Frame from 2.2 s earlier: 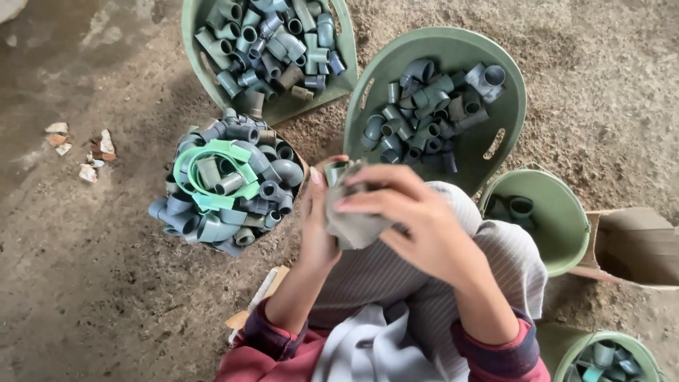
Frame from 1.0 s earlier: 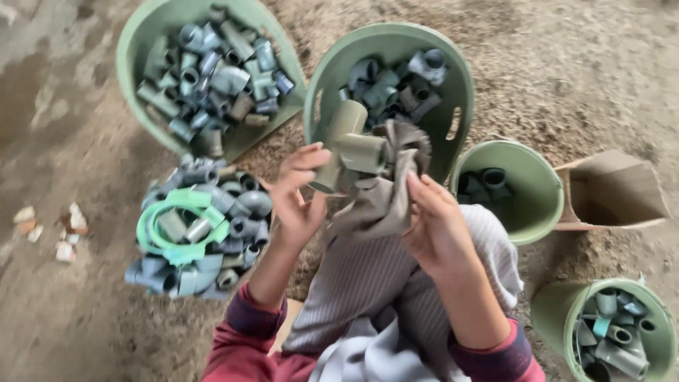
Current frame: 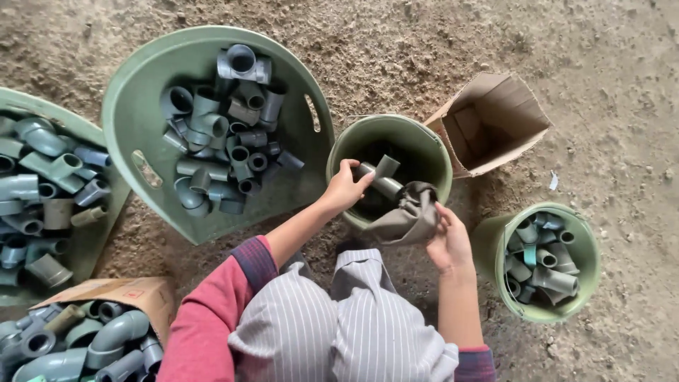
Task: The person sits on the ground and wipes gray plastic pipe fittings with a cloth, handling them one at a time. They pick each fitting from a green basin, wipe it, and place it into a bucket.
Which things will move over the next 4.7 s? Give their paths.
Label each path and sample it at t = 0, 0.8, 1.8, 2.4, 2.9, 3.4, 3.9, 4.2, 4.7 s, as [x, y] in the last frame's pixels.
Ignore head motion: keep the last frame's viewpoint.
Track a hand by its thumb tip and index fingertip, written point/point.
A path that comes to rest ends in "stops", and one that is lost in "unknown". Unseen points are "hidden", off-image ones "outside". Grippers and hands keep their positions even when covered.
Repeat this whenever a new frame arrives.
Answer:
gray-brown cloth: [410, 215] [366, 191] [237, 159] [224, 189] [226, 164] [212, 176] [190, 206] [185, 253] outside
green-gray tee fitting: hidden hidden [212, 178] [204, 161] [210, 185] [203, 170] [186, 183] [131, 306] outside
left hand: [371, 173]/[357, 167] [202, 197]/[208, 196] [187, 163]/[199, 141] [163, 171]/[188, 146] [165, 178]/[189, 154] [160, 177]/[183, 152] [132, 197]/[165, 162] [50, 329]/[97, 242] outside/[43, 360]
right hand: [437, 207]/[428, 205] [379, 194]/[371, 200] [266, 170]/[235, 139] [234, 204]/[213, 191] [240, 187]/[229, 167] [221, 204]/[218, 182] [214, 239]/[198, 211] [213, 244]/[157, 239] outside

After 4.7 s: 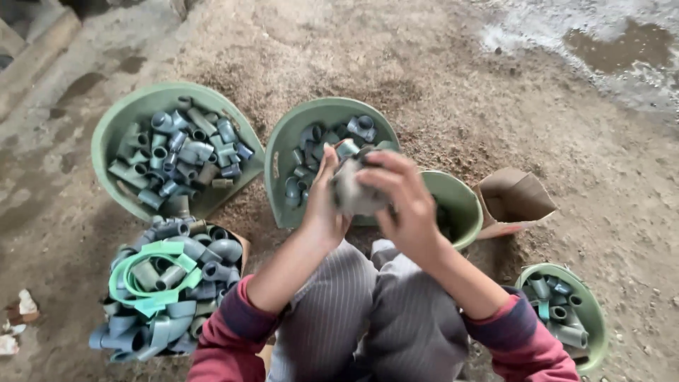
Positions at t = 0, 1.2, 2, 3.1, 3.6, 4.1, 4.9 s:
gray-brown cloth: [359, 186] [388, 122] [363, 200] [355, 220] [382, 188] [421, 186] [369, 212]
green-gray tee fitting: [349, 159] [363, 173] [339, 169] [336, 168] [350, 209] [320, 190] [332, 179]
left hand: [330, 145]/[343, 136] [345, 171]/[332, 158] [311, 167]/[319, 165] [304, 165]/[349, 155] [333, 245]/[351, 185] [319, 211]/[316, 173] [329, 172]/[338, 166]
right hand: [380, 181]/[367, 169] [400, 126]/[408, 127] [356, 207]/[372, 209] [347, 235]/[376, 192] [384, 205]/[379, 148] [427, 201]/[440, 193] [347, 236]/[360, 184]

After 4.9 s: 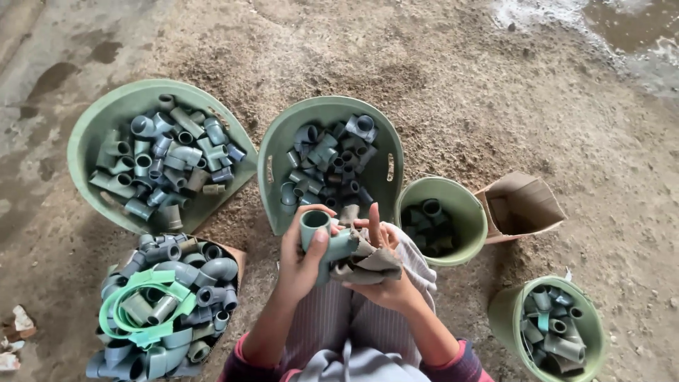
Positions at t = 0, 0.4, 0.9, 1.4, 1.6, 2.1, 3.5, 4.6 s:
gray-brown cloth: [367, 258] [389, 267] [383, 254] [378, 254] [386, 254] [389, 254] [387, 254] [406, 242]
green-gray tee fitting: [327, 238] [352, 280] [347, 244] [345, 243] [350, 257] [354, 234] [349, 257] [363, 240]
left hand: [323, 234]/[333, 219] [367, 307]/[372, 256] [332, 224]/[354, 220] [352, 250]/[345, 221] [362, 273]/[354, 232] [330, 228]/[356, 207] [367, 274]/[359, 239] [366, 262]/[357, 226]
right hand: [343, 284]/[358, 226] [369, 285]/[358, 230] [372, 267]/[376, 241] [365, 275]/[380, 232] [372, 267]/[367, 231] [372, 266]/[401, 236] [366, 284]/[404, 221] [398, 258]/[396, 220]

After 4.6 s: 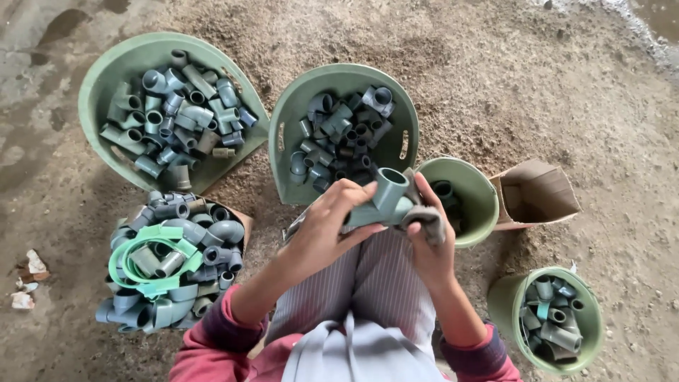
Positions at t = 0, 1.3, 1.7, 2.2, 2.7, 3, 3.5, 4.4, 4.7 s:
gray-brown cloth: [422, 212] [390, 227] [406, 219] [422, 203] [427, 212] [403, 222] [396, 213] [417, 226] [457, 170]
green-gray tee fitting: [380, 206] [364, 223] [362, 213] [384, 215] [365, 211] [362, 206] [360, 183] [371, 197] [361, 204]
left hand: [381, 228]/[375, 190] [355, 239]/[367, 206] [331, 189]/[348, 179] [372, 227]/[381, 210] [368, 228]/[346, 196] [363, 219]/[340, 197] [354, 208]/[351, 197] [355, 221]/[347, 214] [347, 227]/[339, 222]
right hand: [414, 227]/[414, 189] [373, 251]/[392, 194] [376, 241]/[398, 210] [413, 202]/[404, 181] [383, 236]/[424, 205] [369, 236]/[401, 213] [368, 248]/[390, 210] [403, 252]/[414, 230] [432, 180]/[438, 166]

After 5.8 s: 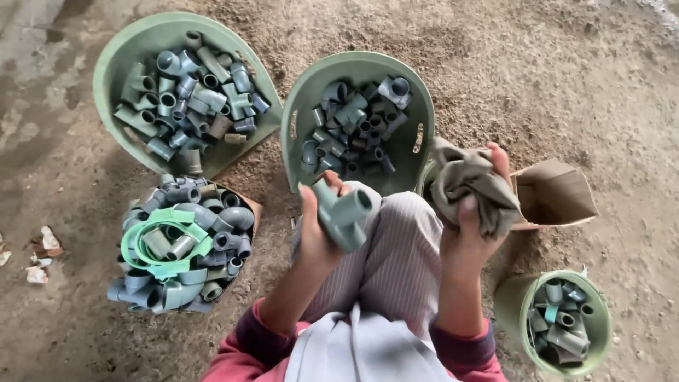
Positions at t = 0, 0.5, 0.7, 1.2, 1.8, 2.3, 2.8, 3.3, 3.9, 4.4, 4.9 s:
gray-brown cloth: [470, 188] [383, 251] [453, 240] [490, 229] [464, 205] [434, 176] [405, 147] [422, 167] [420, 164] [456, 178] [442, 228]
green-gray tee fitting: [342, 213] [348, 191] [383, 169] [482, 199] [465, 204] stops
blue-gray straight coupling: [387, 164] [387, 164] [387, 164] [387, 164] [387, 164] [387, 164] [397, 130] [402, 148] [359, 158] [346, 199] [365, 225]
left hand: [303, 190]/[336, 184] [310, 172]/[330, 163] [348, 150]/[371, 143] [483, 179]/[477, 175] [408, 105]/[416, 102] [380, 181]/[384, 173] [394, 139]/[393, 128] [407, 162]/[409, 135] [376, 175]/[366, 154] [345, 204]/[346, 178] [350, 234]/[364, 212]
right hand: [464, 195]/[493, 157] [377, 257]/[367, 244] [441, 236]/[440, 209] [492, 223]/[496, 214] [480, 188]/[463, 188] [387, 174]/[398, 166] [397, 140]/[403, 132] [421, 125]/[420, 112] [445, 144]/[451, 159] [492, 195]/[487, 186] [468, 240]/[488, 239]

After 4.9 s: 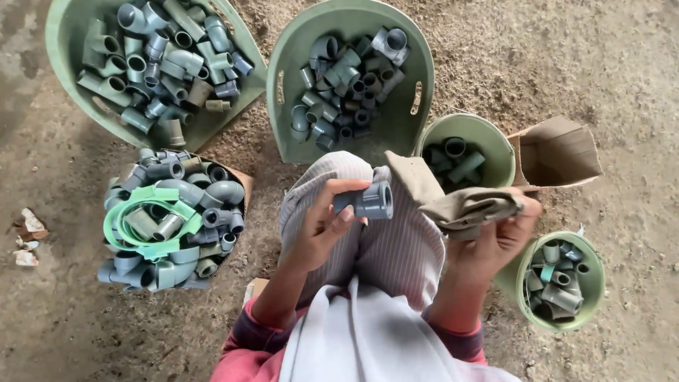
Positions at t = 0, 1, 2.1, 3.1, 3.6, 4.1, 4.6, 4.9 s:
gray-brown cloth: [451, 202] [411, 178] [407, 180] [404, 186] [403, 189] [407, 180] [400, 181] [395, 185]
blue-gray straight coupling: [364, 202] [376, 197] [360, 207] [359, 215] [354, 199] [365, 198] [355, 197] [359, 183]
left hand: [347, 213]/[362, 186] [381, 212]/[380, 185] [343, 180]/[354, 197] [343, 187]/[361, 202] [353, 195]/[360, 185] [337, 187]/[362, 175] [334, 181]/[350, 174] [345, 171]/[358, 142]
right hand: [481, 215]/[504, 212] [387, 209]/[387, 196] [405, 206]/[389, 197] [393, 240]/[382, 227] [391, 239]/[375, 229] [396, 208]/[385, 197] [384, 209]/[375, 202] [368, 234]/[356, 220]

